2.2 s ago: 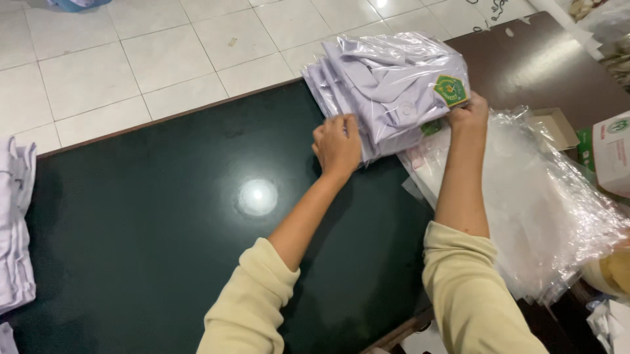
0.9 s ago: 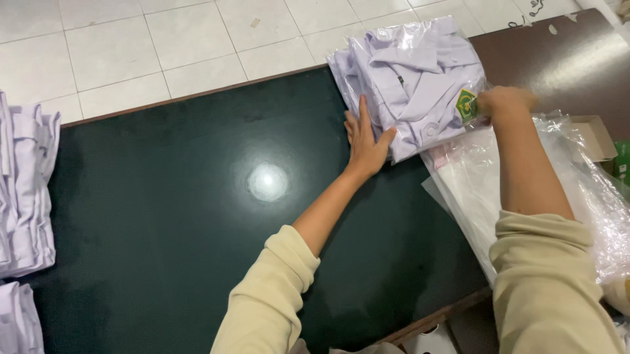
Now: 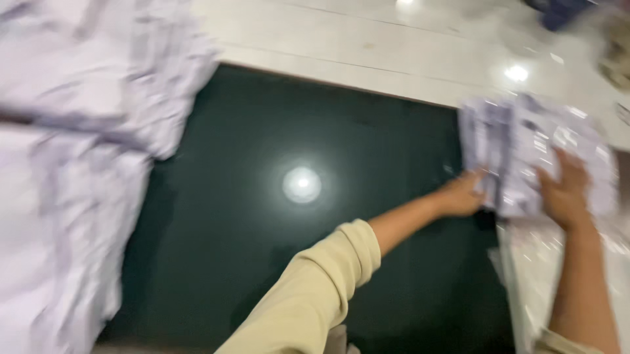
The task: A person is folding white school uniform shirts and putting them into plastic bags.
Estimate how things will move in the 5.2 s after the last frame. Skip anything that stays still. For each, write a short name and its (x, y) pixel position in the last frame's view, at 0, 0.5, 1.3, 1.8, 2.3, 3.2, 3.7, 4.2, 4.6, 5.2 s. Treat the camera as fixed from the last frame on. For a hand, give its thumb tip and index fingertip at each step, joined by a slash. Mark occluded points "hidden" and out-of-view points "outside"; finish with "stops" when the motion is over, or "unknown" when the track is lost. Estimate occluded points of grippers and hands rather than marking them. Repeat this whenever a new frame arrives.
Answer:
white shirt packed in plastic: (556, 157) hidden hidden hidden (599, 218) stops
folded white uniform shirt: (39, 236) (39, 236) (7, 213) (92, 271) (299, 254) (300, 264) (305, 257) (310, 252) (312, 257) (314, 258)
left hand: (499, 197)/(497, 169) (188, 341)/(187, 307) outside outside (207, 332)/(213, 323) (261, 300)/(236, 265) (302, 302)/(304, 264) (254, 218)/(251, 202) (263, 202)/(255, 204) (289, 228)/(274, 194)
right hand: (537, 172)/(555, 150) (405, 239)/(406, 219) (166, 308)/(158, 304) (147, 251)/(139, 277) (335, 259)/(344, 250) (353, 238)/(358, 227) (305, 189)/(308, 179) (362, 192)/(368, 192) (351, 206)/(365, 201) (341, 216)/(374, 185)

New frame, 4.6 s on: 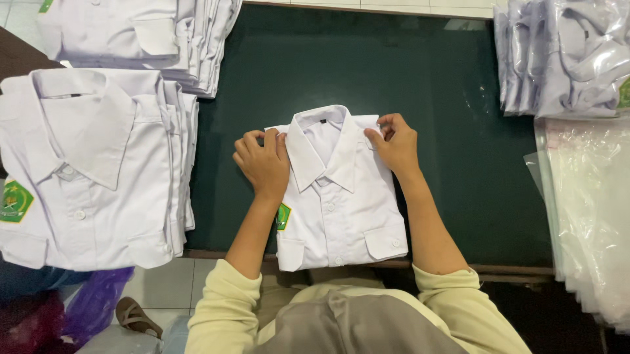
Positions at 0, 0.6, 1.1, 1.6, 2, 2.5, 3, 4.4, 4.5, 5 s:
folded white uniform shirt: (337, 190) (340, 187) (344, 174) (352, 172) (375, 169) (367, 172) (365, 174) (404, 190) (420, 192) (444, 195)
clear plastic bag: (591, 206) (591, 206) (591, 206) (591, 206) outside (510, 191) (292, 171) (279, 179) stops
left hand: (284, 140)/(276, 144) (312, 160)/(293, 129) (334, 149)/(317, 116) (300, 209)/(285, 178) (360, 227)/(351, 184) (323, 214)/(315, 188) (275, 220)/(251, 197) (336, 252)/(327, 227) (336, 251)/(329, 227) (414, 207)/(386, 194)
right hand: (367, 136)/(381, 130) (360, 142)/(388, 107) (360, 135)/(378, 107) (611, 231)/outside (625, 253)/(619, 251) (443, 206)/(448, 207) (306, 222)/(301, 213) (426, 175)/(464, 162) (443, 181)/(475, 171) (468, 180)/(494, 176)

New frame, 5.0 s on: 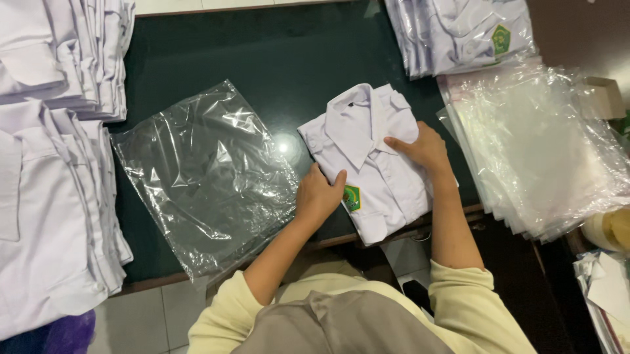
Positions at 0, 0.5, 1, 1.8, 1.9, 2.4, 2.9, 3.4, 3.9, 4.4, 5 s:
folded white uniform shirt: (372, 162) (377, 161) (379, 162) (376, 168) (373, 171) (358, 181) (369, 177) (384, 184) (382, 182) (381, 207) (349, 240)
clear plastic bag: (207, 180) (207, 180) (207, 180) (207, 180) (207, 180) (207, 180) (207, 180) (217, 189) (224, 182) (230, 169) (240, 169)
left hand: (345, 179)/(320, 174) (354, 167)/(323, 158) (361, 155)/(326, 151) (351, 160)/(321, 143) (351, 163)/(327, 145) (348, 166)/(321, 162) (310, 247)/(299, 204) (257, 259)/(265, 230) (275, 246)/(278, 218) (279, 205)/(282, 180) (269, 197)/(280, 175)
right hand: (389, 144)/(412, 135) (386, 148)/(417, 139) (385, 150)/(419, 144) (384, 161)/(407, 143) (377, 174)/(389, 145) (323, 221)/(355, 162) (362, 187)/(366, 158) (379, 195)/(378, 167) (374, 203)/(372, 165) (396, 233)/(392, 208) (357, 262)/(342, 228)

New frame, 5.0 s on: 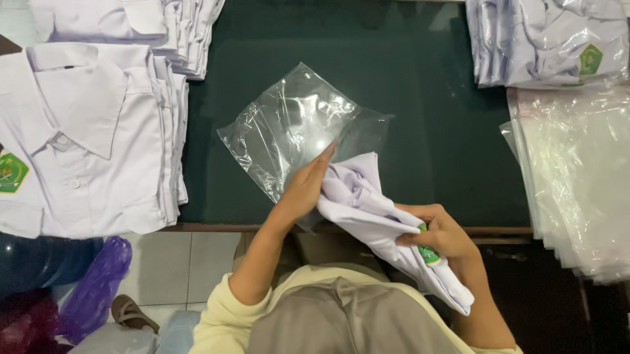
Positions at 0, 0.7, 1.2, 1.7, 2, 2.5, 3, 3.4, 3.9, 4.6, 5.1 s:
folded white uniform shirt: (389, 226) (389, 189) (402, 176) (423, 182) (446, 181) (467, 176) (471, 173) (478, 179) (493, 175) (379, 166) (385, 165)
clear plastic bag: (300, 138) (362, 126) (415, 137) (434, 156) (475, 153) (482, 168) (480, 164) (484, 166) (502, 171) (384, 163) (388, 165)
left hand: (326, 165)/(337, 150) (420, 244)/(437, 217) (436, 290)/(465, 257) (432, 257)/(423, 202) (426, 238)/(414, 181) (422, 267)/(407, 196) (386, 220)/(409, 203) (393, 217)/(397, 193) (369, 221)/(372, 208) (345, 178)/(343, 176) (344, 185)/(351, 184)
right hand: (393, 249)/(384, 214) (384, 213)/(384, 197) (430, 227)/(439, 205) (401, 193)/(417, 180) (407, 190)/(423, 176) (417, 205)/(431, 190) (427, 209)/(441, 193) (426, 187)/(443, 169) (431, 182)/(450, 163) (367, 178)/(373, 150) (373, 163)/(396, 131)

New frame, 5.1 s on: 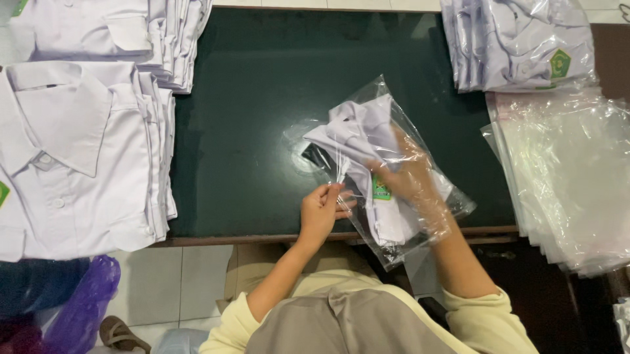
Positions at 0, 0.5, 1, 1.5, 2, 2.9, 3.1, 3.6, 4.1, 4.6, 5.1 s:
folded white uniform shirt: (376, 169) (374, 175) (372, 177) (376, 160) (374, 163) (367, 159) (369, 158) (365, 156) (363, 147) (354, 143) (350, 147)
clear plastic bag: (379, 169) (378, 169) (374, 176) (377, 160) (374, 163) (368, 161) (369, 160) (366, 159) (364, 151) (356, 148) (352, 151)
left hand: (336, 191)/(344, 190) (338, 196)/(335, 196) (348, 200)/(325, 197) (356, 185)/(332, 187) (352, 202)/(323, 195) (330, 217)/(313, 202) (343, 244)/(326, 207) (350, 227)/(328, 205) (353, 222)/(327, 199) (350, 223)/(327, 203) (350, 224)/(329, 207)
right hand: (364, 168)/(385, 136) (389, 168)/(401, 144) (362, 193)/(380, 147) (360, 188)/(359, 164) (358, 185)/(355, 163) (354, 242)/(347, 199) (362, 233)/(355, 197) (376, 231)/(353, 197) (389, 206)/(349, 184) (376, 180)/(353, 163) (389, 187)/(354, 166)

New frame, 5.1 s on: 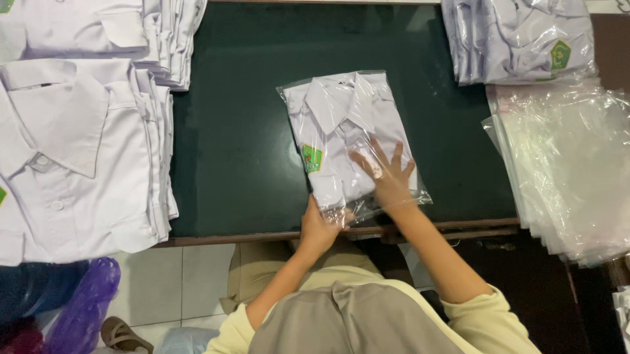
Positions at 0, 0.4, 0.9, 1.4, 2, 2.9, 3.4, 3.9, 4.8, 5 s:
folded white uniform shirt: (349, 143) (348, 141) (347, 92) (331, 113) stops
clear plastic bag: (351, 147) (349, 145) (347, 95) (333, 117) (338, 113) (335, 119) stops
left hand: (351, 220)/(330, 204) (356, 219)/(335, 199) (377, 200)/(369, 163) (362, 183)/(370, 151) (353, 177)/(374, 153) (286, 189)/(300, 185) (313, 205)/(313, 194) (359, 178)/(359, 178) (352, 187)/(359, 175) (356, 184)/(360, 175)
right hand: (388, 183)/(353, 162) (355, 227)/(344, 179) (395, 160)/(369, 157) (355, 203)/(357, 193) (342, 216)/(350, 190) (388, 193)/(383, 178) (390, 197)/(390, 188) (391, 186)/(391, 184) (395, 183)/(389, 178) (385, 181)/(385, 181)

